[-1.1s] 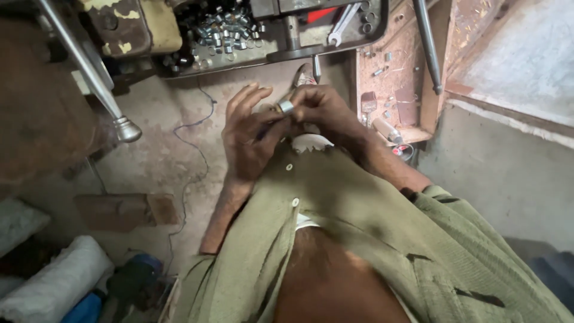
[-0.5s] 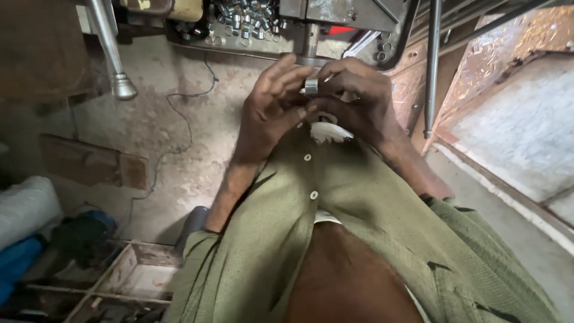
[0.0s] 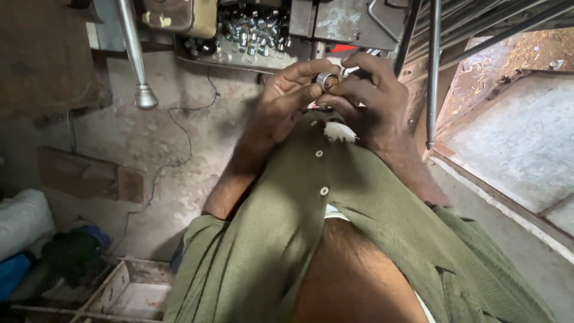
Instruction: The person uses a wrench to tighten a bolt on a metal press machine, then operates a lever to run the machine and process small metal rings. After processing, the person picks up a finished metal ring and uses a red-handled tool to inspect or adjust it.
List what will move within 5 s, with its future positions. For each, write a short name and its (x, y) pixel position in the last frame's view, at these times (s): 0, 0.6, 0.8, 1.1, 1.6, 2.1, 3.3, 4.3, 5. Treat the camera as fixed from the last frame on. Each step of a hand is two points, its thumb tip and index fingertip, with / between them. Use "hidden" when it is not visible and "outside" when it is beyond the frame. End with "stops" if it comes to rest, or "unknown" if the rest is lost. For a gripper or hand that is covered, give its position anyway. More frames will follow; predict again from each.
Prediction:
small silver metal ring: (327, 82) (331, 84) (332, 86) (304, 97) (249, 127) (238, 131) (299, 75) (293, 87) (298, 116)
red cylindrical tool handle: (342, 48) (342, 48) (342, 48) (342, 48) hidden hidden (350, 82) (350, 85) (338, 118)
left hand: (318, 87)/(333, 66) (325, 81)/(342, 67) (324, 98)/(337, 70) (306, 109)/(305, 89) (249, 138)/(244, 120) (222, 134)/(241, 129) (296, 85)/(299, 57) (301, 102)/(301, 63) (306, 127)/(308, 105)
right hand: (319, 102)/(337, 88) (323, 100)/(341, 69) (325, 98)/(341, 72) (312, 115)/(313, 93) (336, 64)/(335, 55) (336, 57)/(333, 52) (357, 105)/(369, 84) (360, 100)/(362, 79) (335, 130)/(333, 109)

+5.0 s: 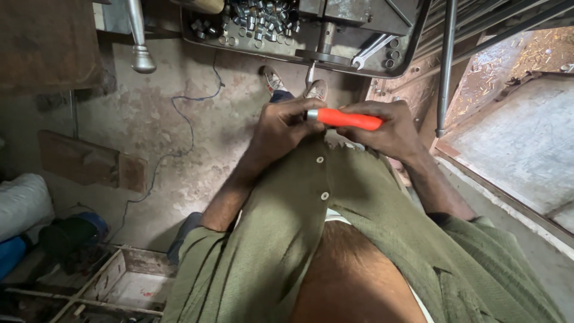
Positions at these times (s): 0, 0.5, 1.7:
small silver metal ring: (312, 115) (315, 114) (294, 103)
red cylindrical tool handle: (349, 119) (350, 119) (357, 107)
left hand: (320, 127)/(323, 105) (322, 128)/(323, 103) (296, 109)/(294, 97)
right hand: (347, 131)/(346, 110) (346, 132)/(348, 110) (361, 122)/(364, 101)

